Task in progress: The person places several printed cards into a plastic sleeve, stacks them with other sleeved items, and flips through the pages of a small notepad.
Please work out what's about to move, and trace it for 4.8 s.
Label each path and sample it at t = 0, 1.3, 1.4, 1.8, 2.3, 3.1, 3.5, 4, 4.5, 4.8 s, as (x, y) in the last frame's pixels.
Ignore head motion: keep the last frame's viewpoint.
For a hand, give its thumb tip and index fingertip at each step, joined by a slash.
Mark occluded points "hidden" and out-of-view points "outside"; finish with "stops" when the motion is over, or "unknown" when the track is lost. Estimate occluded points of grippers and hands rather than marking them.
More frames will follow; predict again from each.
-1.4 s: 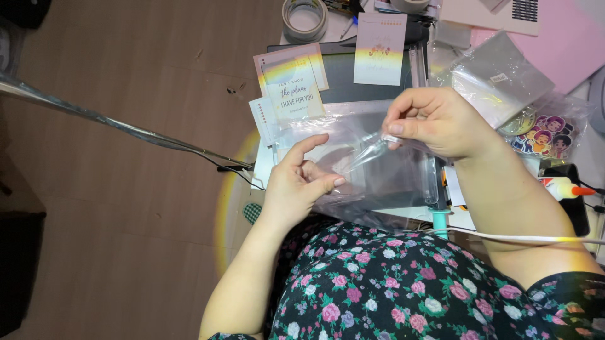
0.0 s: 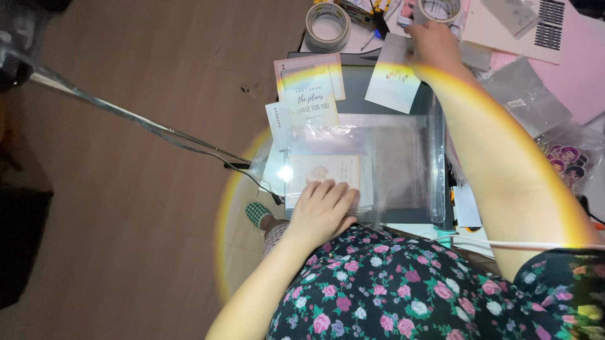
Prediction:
white card with floral print: (394, 76) (440, 195) (431, 191) (400, 177) (398, 184) (380, 159) (371, 150) (385, 148) (373, 154) (372, 153)
clear plastic sleeve: (331, 170) (352, 169) (357, 170) (362, 171) (367, 174) (363, 150) (369, 139) (375, 137) (389, 143) (387, 149)
left hand: (354, 219)/(353, 191) (358, 201)/(373, 193) (364, 204)/(378, 199) (394, 223)/(398, 211) (422, 230)/(426, 220) (337, 162)/(316, 143) (362, 155)/(341, 138) (350, 156)/(331, 130) (367, 168)/(356, 152) (378, 181)/(371, 168)
right hand: (411, 56)/(405, 27) (468, 185)/(463, 170) (461, 184)/(454, 169) (434, 181)/(432, 169) (435, 184)/(414, 182) (444, 171)/(426, 176) (404, 181)/(409, 172) (420, 184)/(423, 175) (427, 178)/(432, 161) (417, 186)/(421, 174)

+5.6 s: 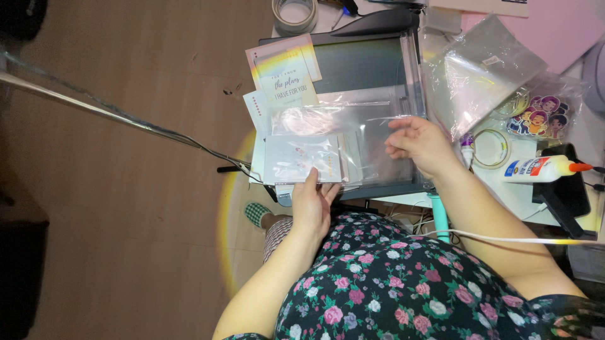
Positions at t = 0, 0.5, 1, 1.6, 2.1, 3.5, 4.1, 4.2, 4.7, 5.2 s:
clear plastic sleeve: hidden hidden hidden (463, 86) (454, 103) (333, 140) (331, 138) (330, 136) (323, 143) (316, 155)
left hand: (314, 166)/(316, 166) (326, 177)/(323, 158) (334, 161)/(315, 133) (342, 172)/(324, 140) (349, 166)/(338, 142) (320, 158)/(311, 142) (322, 160)/(305, 139) (320, 156)/(308, 143) (307, 168)/(313, 171) (320, 204)/(312, 198)
right hand: (390, 141)/(391, 124) (383, 131)/(410, 95) (337, 162)/(334, 130) (420, 96)/(426, 94) (426, 99)/(436, 95) (378, 100)/(386, 60) (385, 132)/(391, 84) (386, 130)/(391, 85) (371, 109)/(366, 88) (292, 94)/(274, 51)

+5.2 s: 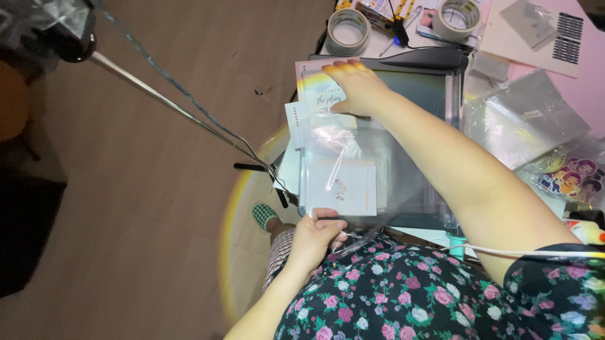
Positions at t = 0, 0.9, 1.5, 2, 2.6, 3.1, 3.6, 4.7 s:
"the plans I have for you" card: (328, 104) (419, 89) (428, 178) (431, 190) (411, 176) (406, 161) (402, 160) (366, 189)
clear plastic sleeve: (348, 175) (337, 165) (366, 163) (367, 163) (380, 156) (391, 150) (397, 150) (381, 177)
left hand: (344, 223)/(336, 216) (342, 194)/(335, 193) (367, 178)/(356, 177) (379, 187)/(366, 183) (415, 209)/(404, 191) (365, 172)/(344, 151) (351, 160)/(336, 144) (324, 194)/(316, 174)
right hand: (334, 112)/(325, 68) (459, 86)/(465, 60) (460, 176)/(460, 161) (464, 182)/(463, 164) (434, 185)/(431, 171) (424, 190)/(423, 180) (412, 190)/(422, 163) (386, 207)/(381, 193)

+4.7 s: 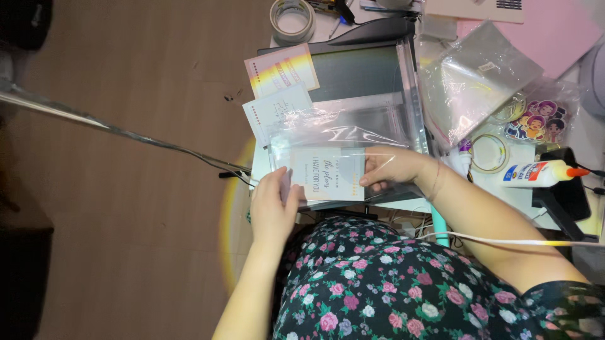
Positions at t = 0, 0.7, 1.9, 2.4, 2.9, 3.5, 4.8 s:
"the plans I have for you" card: (327, 174) (301, 163) (292, 201) stops
white card with cursive text and dark dots: (279, 113) (279, 113) (273, 101) (326, 128) (322, 171) (310, 153) (334, 163)
clear plastic sleeve: (345, 159) (336, 147) (349, 148) (349, 148) (349, 148) hidden hidden
clear plastic sleeve: hidden hidden hidden hidden (461, 92) (367, 144) (323, 163)
left hand: (296, 186)/(284, 169) (312, 176)/(284, 151) (252, 109)/(245, 102) (312, 155)/(317, 148) (301, 150)/(279, 130) (311, 154)/(333, 156) (306, 163)/(296, 159)
right hand: (359, 187)/(353, 175) (405, 114)/(415, 96) (428, 116)/(425, 113) (427, 116)/(430, 110) (428, 114)/(431, 109) (354, 196)/(364, 198) (354, 157)/(355, 147)

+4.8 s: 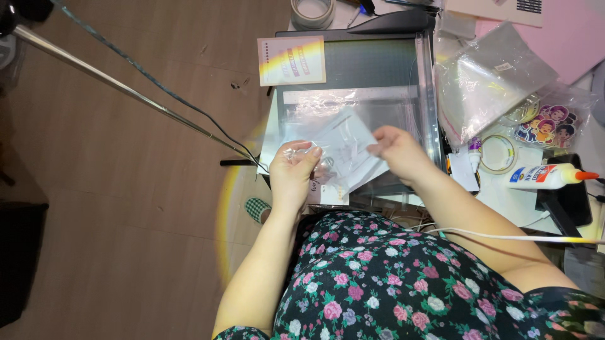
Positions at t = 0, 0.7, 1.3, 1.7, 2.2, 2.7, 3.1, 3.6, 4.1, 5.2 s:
white card with cursive text and dark dots: (348, 151) (410, 119) (387, 150) (392, 145) (384, 120) (374, 114) (365, 111) (357, 125) (335, 172) (329, 163)
clear plastic sleeve: (336, 151) (340, 132) (358, 128) (362, 125) (363, 114) (364, 89) (373, 92) (378, 118) (362, 158) (358, 146)
left hand: (320, 149)/(309, 144) (347, 145)/(328, 133) (354, 152)/(341, 131) (351, 145)/(337, 121) (377, 145)/(357, 128) (361, 128)/(339, 113) (331, 118)/(305, 102) (356, 152)/(332, 138) (301, 189)/(270, 166) (321, 164)/(282, 144)
right hand: (366, 148)/(368, 138) (420, 141)/(414, 121) (435, 141)/(431, 129) (422, 150)/(421, 144) (407, 144)/(410, 135) (397, 145)/(402, 136) (390, 144)/(396, 137) (378, 147)/(381, 136) (365, 170)/(365, 163) (431, 120)/(425, 119)

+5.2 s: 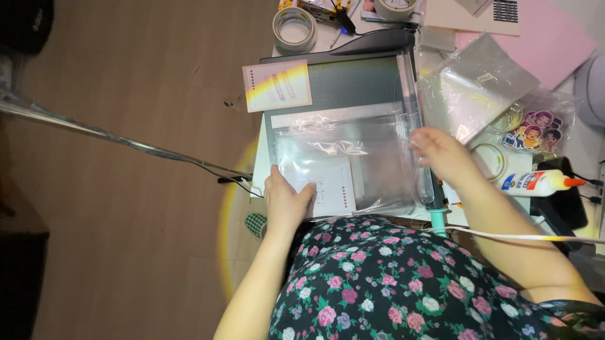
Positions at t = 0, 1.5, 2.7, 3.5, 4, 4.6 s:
white card with cursive text and dark dots: (320, 186) (334, 197) hidden hidden (318, 164) (371, 151)
clear plastic sleeve: (348, 165) (348, 177) (361, 153) (355, 156) (343, 128) (362, 128)
stack of sleeved cards: (348, 168) (348, 179) (359, 155) (352, 159) (340, 133) (362, 131)
left hand: (313, 186)/(274, 167) (320, 186)/(278, 161) (329, 189)/(275, 146) (314, 193)/(278, 165) (311, 168)/(283, 152) (281, 164)/(319, 137)
right hand: (418, 134)/(413, 133) (344, 176)/(328, 148) (400, 138)/(405, 110) (393, 157)/(397, 88) (401, 101)/(409, 92) (368, 154)/(377, 128)

